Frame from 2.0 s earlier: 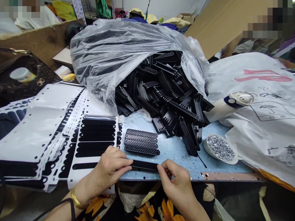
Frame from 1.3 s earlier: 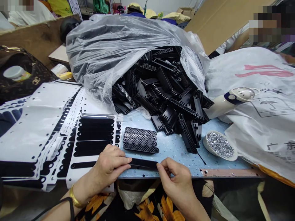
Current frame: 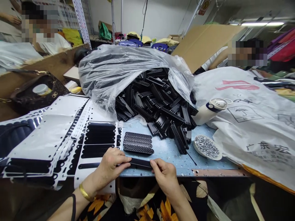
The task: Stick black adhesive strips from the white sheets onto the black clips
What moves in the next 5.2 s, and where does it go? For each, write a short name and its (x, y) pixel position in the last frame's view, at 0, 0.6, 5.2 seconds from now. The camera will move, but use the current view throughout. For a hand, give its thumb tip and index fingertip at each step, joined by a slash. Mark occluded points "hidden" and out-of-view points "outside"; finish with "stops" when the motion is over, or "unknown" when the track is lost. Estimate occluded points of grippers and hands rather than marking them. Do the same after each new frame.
left hand: (129, 161)/(131, 160) (146, 185)/(155, 164) unknown

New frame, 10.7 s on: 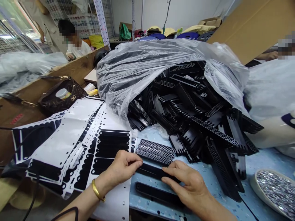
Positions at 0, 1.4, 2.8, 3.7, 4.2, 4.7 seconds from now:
thin black pick tool: (249, 209) (249, 209) (249, 209) (249, 209) (244, 206) (203, 208)
left hand: (141, 162)/(143, 169) (141, 162)/(144, 167) (158, 176)/(160, 180) (158, 178)/(158, 183) (168, 186)/(170, 187) (169, 185)/(167, 189)
right hand: (164, 173)/(158, 171) (168, 179)/(159, 171) (166, 178)/(162, 181) (224, 214)/(217, 207) (246, 206)/(244, 215) (210, 215)/(196, 206)

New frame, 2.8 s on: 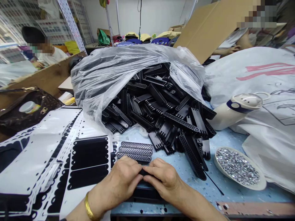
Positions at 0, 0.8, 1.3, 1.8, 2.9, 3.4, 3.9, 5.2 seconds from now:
thin black pick tool: (215, 184) (215, 184) (211, 182) (173, 194) (159, 181) (160, 180) (159, 178) (210, 183)
left hand: (139, 174)/(142, 177) (139, 176)/(138, 181) (148, 182)/(149, 182) (149, 180)/(147, 185) (147, 180)/(148, 185) (148, 179)/(148, 185) (148, 180)/(150, 183) (151, 179)/(153, 181)
right hand: (145, 174)/(143, 178) (192, 194)/(187, 190) (212, 182)/(213, 190) (181, 198)/(170, 193) (163, 177)/(160, 188) (163, 177)/(160, 188) (158, 173)/(162, 189) (220, 195)/(219, 193)

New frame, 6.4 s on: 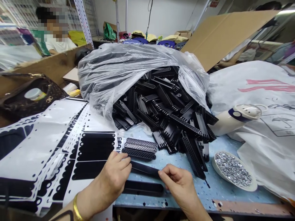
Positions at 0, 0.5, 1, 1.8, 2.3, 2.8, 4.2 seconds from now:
right hand: (159, 169)/(163, 181) (159, 167)/(165, 179) (160, 166)/(167, 181) (162, 165)/(166, 178) (162, 164)/(166, 177) (163, 164)/(167, 179) (162, 158)/(161, 167)

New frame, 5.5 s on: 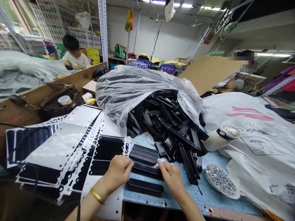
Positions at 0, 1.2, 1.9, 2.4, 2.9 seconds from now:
black adhesive strip: (146, 168) (141, 167) (143, 177) (146, 175) (148, 176)
black patterned clip: (146, 169) (141, 168) (143, 178) (146, 176) (148, 177)
white sheet of black strips: (106, 170) (106, 170) (108, 175) (110, 178) (108, 179)
left hand: (131, 161)/(129, 169) (137, 162)/(134, 167) (84, 190)/(78, 206) (91, 194)/(88, 208) (92, 182)/(101, 178)
right hand: (159, 160)/(161, 174) (145, 164)/(146, 170) (136, 163)/(139, 172) (137, 177)/(136, 164) (114, 192)/(112, 186)

